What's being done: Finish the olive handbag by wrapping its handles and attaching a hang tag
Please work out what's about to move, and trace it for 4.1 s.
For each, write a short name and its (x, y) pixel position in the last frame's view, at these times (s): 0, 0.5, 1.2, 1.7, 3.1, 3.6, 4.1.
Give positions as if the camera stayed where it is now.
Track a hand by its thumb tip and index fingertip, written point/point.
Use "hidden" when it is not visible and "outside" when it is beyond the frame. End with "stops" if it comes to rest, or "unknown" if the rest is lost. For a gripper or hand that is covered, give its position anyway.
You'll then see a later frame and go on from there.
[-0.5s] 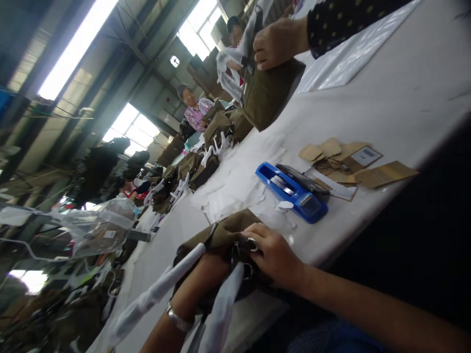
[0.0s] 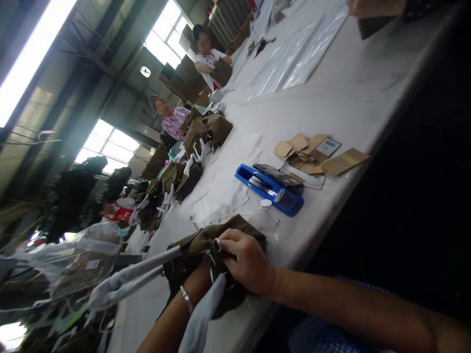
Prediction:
olive handbag: (213, 267) (229, 271) (238, 263) (238, 263) (238, 263) (235, 271) (232, 279)
white stuffing paper sheet: (147, 304) (147, 304) (147, 304) outside hidden hidden hidden
right hand: (220, 256)/(210, 259) (239, 238)/(232, 217) outside outside outside unknown

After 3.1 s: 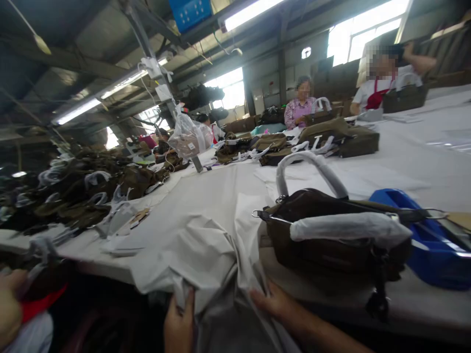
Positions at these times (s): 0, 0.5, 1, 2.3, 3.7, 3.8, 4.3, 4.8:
olive handbag: (335, 243) (336, 245) (337, 246) (354, 277) stops
white stuffing paper sheet: (213, 250) hidden outside (342, 200) (388, 198) (389, 203) hidden (372, 208)
left hand: (193, 287)/(193, 288) (230, 286)/(232, 244) (355, 270)/(363, 261) (318, 236)/(318, 215) (289, 191)/(286, 197) (312, 201)/(308, 200) (252, 225)/(248, 233) (266, 214)/(269, 226)
right hand: (251, 291)/(240, 273) (340, 269)/(303, 213) outside/(440, 192) (370, 246)/(321, 207) (353, 233)/(335, 227) (347, 230)/(325, 224) unknown

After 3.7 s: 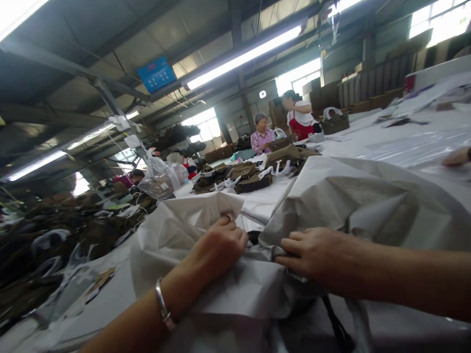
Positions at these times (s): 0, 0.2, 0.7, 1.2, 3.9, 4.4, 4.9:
white stuffing paper sheet: (261, 260) (264, 262) (264, 264) (264, 259) (267, 257) (254, 256) (246, 249)
left hand: (239, 234)/(238, 240) (253, 244)/(253, 243) (213, 276)/(210, 287) (232, 256)/(236, 270) (246, 278)/(253, 238) (217, 252)/(222, 237) unknown

